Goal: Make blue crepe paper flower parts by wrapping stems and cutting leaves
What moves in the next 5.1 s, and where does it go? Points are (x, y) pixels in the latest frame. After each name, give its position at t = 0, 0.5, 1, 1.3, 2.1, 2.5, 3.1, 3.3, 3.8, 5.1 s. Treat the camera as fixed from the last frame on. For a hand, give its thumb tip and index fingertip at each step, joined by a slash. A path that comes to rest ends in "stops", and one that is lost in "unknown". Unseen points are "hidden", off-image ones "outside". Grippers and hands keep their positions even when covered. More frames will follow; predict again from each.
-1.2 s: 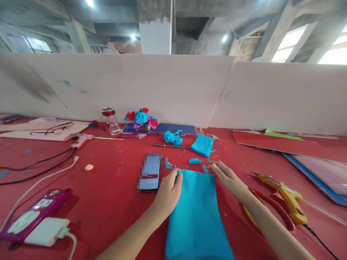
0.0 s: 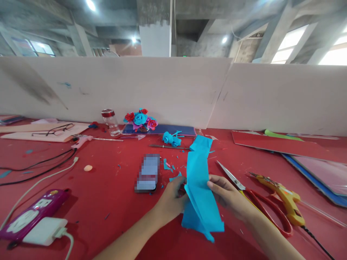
blue crepe paper sheet: (201, 195) (197, 190) (204, 178) (200, 167) (201, 188) (205, 203) (201, 213) (197, 216) (187, 206) (194, 194)
left hand: (198, 190)/(198, 188) (186, 176)/(187, 168) (164, 164)/(164, 158) (159, 162)/(159, 159) (161, 167)/(159, 173) (165, 196)/(161, 201) (195, 213)/(205, 202) (192, 207)/(203, 205) (188, 187)/(194, 178) (191, 176)/(188, 174)
right hand: (208, 181)/(203, 184) (205, 188)/(197, 182) (249, 165)/(251, 168) (245, 167)/(244, 161) (235, 175)/(238, 180) (234, 178)/(234, 182) (229, 172)/(226, 174) (226, 171)/(220, 167) (212, 184)/(207, 168) (202, 169)/(195, 174)

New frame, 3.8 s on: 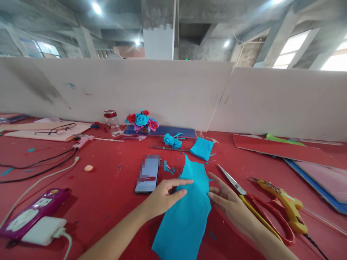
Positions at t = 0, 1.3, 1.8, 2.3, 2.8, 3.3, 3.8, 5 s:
blue crepe paper sheet: (187, 209) (194, 197) (191, 193) (192, 190) (195, 188) (205, 196) (207, 193) (194, 183)
left hand: (188, 191)/(195, 181) (191, 179)/(188, 177) (183, 172)/(179, 183) unknown
right hand: (212, 188)/(207, 171) (202, 172)/(196, 177) (200, 177)/(195, 175) (198, 178)/(192, 180) (201, 179)/(195, 185) (215, 182)/(212, 186) (217, 178)/(217, 187) (200, 190)/(196, 184)

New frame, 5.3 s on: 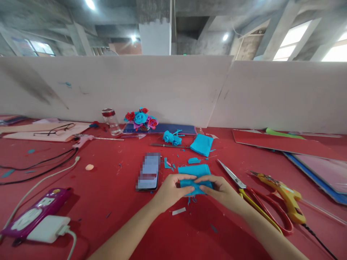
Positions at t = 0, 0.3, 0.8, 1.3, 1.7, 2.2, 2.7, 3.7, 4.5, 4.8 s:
blue crepe paper sheet: (195, 180) (196, 182) (195, 183) (196, 186) (196, 184) (198, 181) (198, 182) (197, 193) (194, 189) (196, 186)
left hand: (196, 188)/(197, 177) (197, 190)/(197, 176) (196, 191)/(197, 174) (196, 196)/(199, 177) (197, 196)/(197, 172) (152, 166)/(159, 159) (142, 166)/(150, 159) (184, 178)/(186, 172) (188, 174)/(185, 184) (189, 175)/(185, 184)
right hand: (199, 186)/(194, 183) (200, 191)/(194, 179) (201, 181)/(196, 175) (202, 182)/(196, 174) (203, 184)/(196, 170) (205, 178)/(199, 168) (205, 178)/(199, 168) (202, 186)/(195, 176) (199, 188)/(194, 186) (203, 178)/(199, 178)

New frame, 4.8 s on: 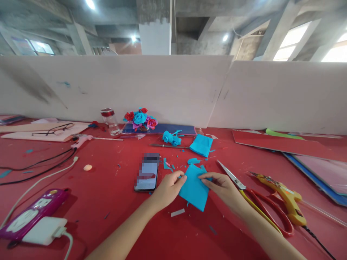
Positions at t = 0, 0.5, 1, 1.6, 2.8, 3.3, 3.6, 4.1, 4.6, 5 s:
blue crepe paper sheet: (195, 187) (196, 185) (196, 186) (194, 180) (185, 169) (172, 159) (191, 178) (191, 170) (191, 177) (189, 178)
scissors with red and yellow handles: (248, 194) (248, 194) (248, 194) (248, 194) hidden (257, 195) (229, 186) (219, 178) (222, 182) (221, 184)
left hand: (188, 176)/(184, 185) (192, 186)/(195, 174) (196, 198)/(201, 183) (190, 184)/(194, 179) (189, 179)/(190, 170) (176, 165)/(176, 157) (197, 191)/(198, 179) (188, 176)/(183, 161) (189, 177)/(179, 158) (194, 181)/(191, 182)
right hand: (202, 179)/(198, 178) (206, 175)/(200, 174) (206, 174)/(200, 174) (207, 171)/(204, 166) unknown

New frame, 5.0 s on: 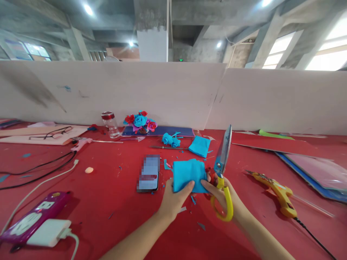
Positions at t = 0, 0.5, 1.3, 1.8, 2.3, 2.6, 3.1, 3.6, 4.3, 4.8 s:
blue crepe paper sheet: (190, 176) (191, 176) (174, 150) (169, 151) (172, 152) (173, 153) (173, 152) (173, 150) (175, 145) (175, 142)
scissors with red and yellow handles: (220, 180) (223, 179) hidden hidden hidden (203, 194) stops
left hand: (195, 179)/(191, 180) (200, 185)/(200, 194) (189, 155)/(186, 155) (183, 154)/(179, 149) (188, 156)/(180, 150) (188, 157)/(181, 150) (187, 156)/(181, 149) (188, 155)/(183, 148) (183, 152)/(184, 159) (180, 151)/(178, 161)

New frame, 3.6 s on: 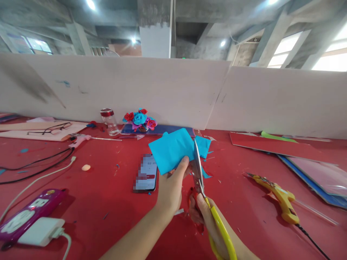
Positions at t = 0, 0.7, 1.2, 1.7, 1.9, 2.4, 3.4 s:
blue crepe paper sheet: (171, 150) (174, 145) (174, 141) (174, 138) (175, 136) (181, 136) (189, 144)
scissors with red and yellow handles: (202, 195) (203, 197) (203, 197) (202, 199) (201, 199) (200, 205) (207, 206)
left hand: (187, 156)/(182, 149) (182, 153)/(183, 160) (178, 151)/(177, 162) (175, 148)/(175, 160) (175, 147)/(174, 158) (177, 151)/(163, 135) (195, 161)/(192, 150)
right hand: (197, 192)/(196, 209) (195, 194)/(198, 211) (196, 194)/(201, 211) (195, 195)/(200, 214) (195, 195)/(200, 215) (195, 200)/(195, 218) (200, 201)/(197, 216)

